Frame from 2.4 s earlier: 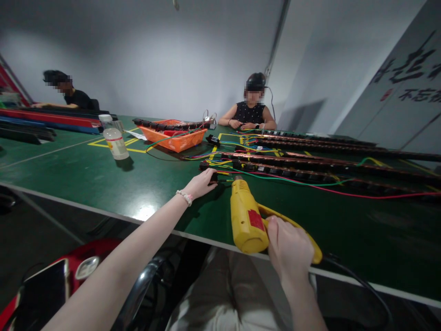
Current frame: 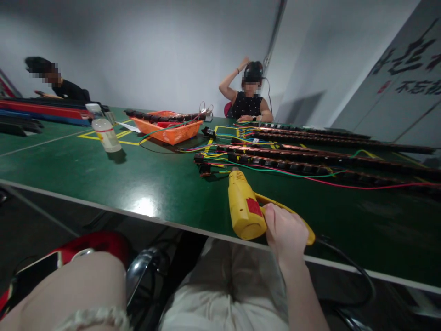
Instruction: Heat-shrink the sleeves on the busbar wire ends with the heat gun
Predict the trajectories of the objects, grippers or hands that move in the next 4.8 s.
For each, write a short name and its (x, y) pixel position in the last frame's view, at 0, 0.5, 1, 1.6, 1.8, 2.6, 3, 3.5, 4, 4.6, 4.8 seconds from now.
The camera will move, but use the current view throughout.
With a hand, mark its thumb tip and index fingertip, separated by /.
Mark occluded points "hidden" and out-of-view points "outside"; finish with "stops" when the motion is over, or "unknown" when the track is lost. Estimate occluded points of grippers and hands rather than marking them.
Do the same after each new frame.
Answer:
yellow heat gun: (249, 208) (249, 207) (252, 217) (236, 209) (226, 211) (251, 208) (248, 208) (218, 213) (230, 216) (249, 210) (244, 209)
right hand: (269, 208)/(267, 214) (269, 207)/(268, 213) (269, 207)/(266, 213) (256, 208)/(253, 212) (246, 210)/(243, 215) (273, 207)/(269, 212) (270, 209)/(267, 214) (238, 213)/(235, 218) (251, 212)/(246, 216) (272, 209)/(266, 214) (265, 210)/(261, 216)

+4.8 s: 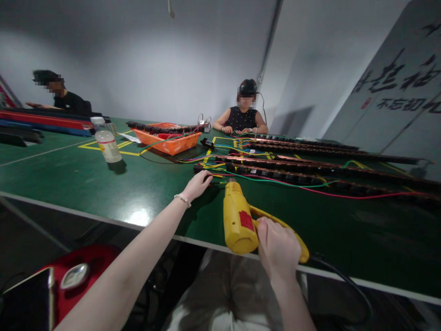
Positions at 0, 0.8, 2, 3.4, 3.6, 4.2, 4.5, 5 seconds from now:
yellow heat gun: (242, 220) (229, 224) (228, 223) (246, 219) (243, 220) (228, 226) (235, 226) (248, 218)
right hand: (262, 220)/(259, 226) (250, 221)/(245, 224) (247, 223)/(246, 231) (266, 218)/(263, 222) (262, 220)/(260, 226) (248, 226)/(244, 228) (254, 224)/(250, 227) (267, 217)/(265, 221)

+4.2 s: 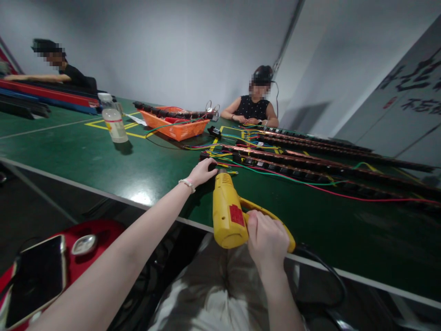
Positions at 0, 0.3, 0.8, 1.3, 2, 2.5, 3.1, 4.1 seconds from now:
yellow heat gun: (232, 213) (239, 214) (252, 209) (240, 210) (243, 212) (251, 209) (233, 213) (253, 210)
right hand: (253, 215)/(247, 218) (259, 214)/(254, 216) (271, 209)/(268, 212) (259, 211)/(257, 219) (263, 211)/(260, 219) (272, 210)/(270, 220) (253, 213)/(250, 221) (273, 211)/(270, 219)

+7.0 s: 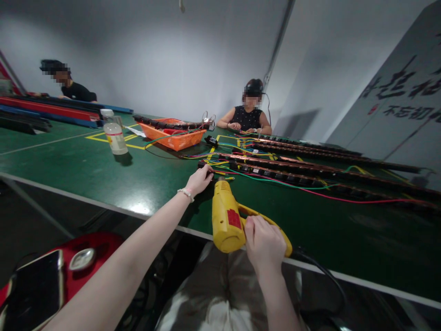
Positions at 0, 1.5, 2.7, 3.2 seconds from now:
yellow heat gun: (230, 219) (226, 217) (241, 216) (228, 219)
right hand: (250, 218)/(247, 226) (246, 219)/(241, 220) (261, 217)/(260, 226) (247, 219)/(246, 227)

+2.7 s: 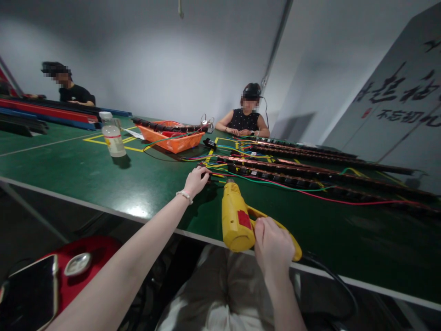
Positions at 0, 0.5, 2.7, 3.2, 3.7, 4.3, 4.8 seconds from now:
yellow heat gun: (240, 219) (227, 222) (250, 219) (250, 219) (252, 224) (246, 220) (229, 222)
right hand: (260, 220)/(259, 229) (246, 221)/(245, 230) (271, 219)/(267, 225) (271, 220)/(268, 224) (270, 220)/(266, 222) (268, 219)/(265, 224) (248, 220)/(246, 227)

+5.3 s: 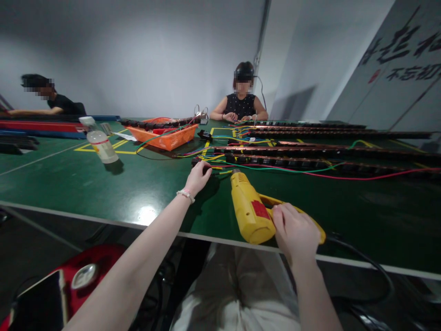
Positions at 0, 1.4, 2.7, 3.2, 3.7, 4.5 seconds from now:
yellow heat gun: (254, 211) (251, 215) (253, 214) (241, 214) (234, 218) (259, 213)
right hand: (275, 208)/(275, 215) (273, 212)/(271, 216) (277, 212)/(274, 217) (261, 213)/(260, 221) (257, 215)/(255, 223) (282, 211)/(279, 217)

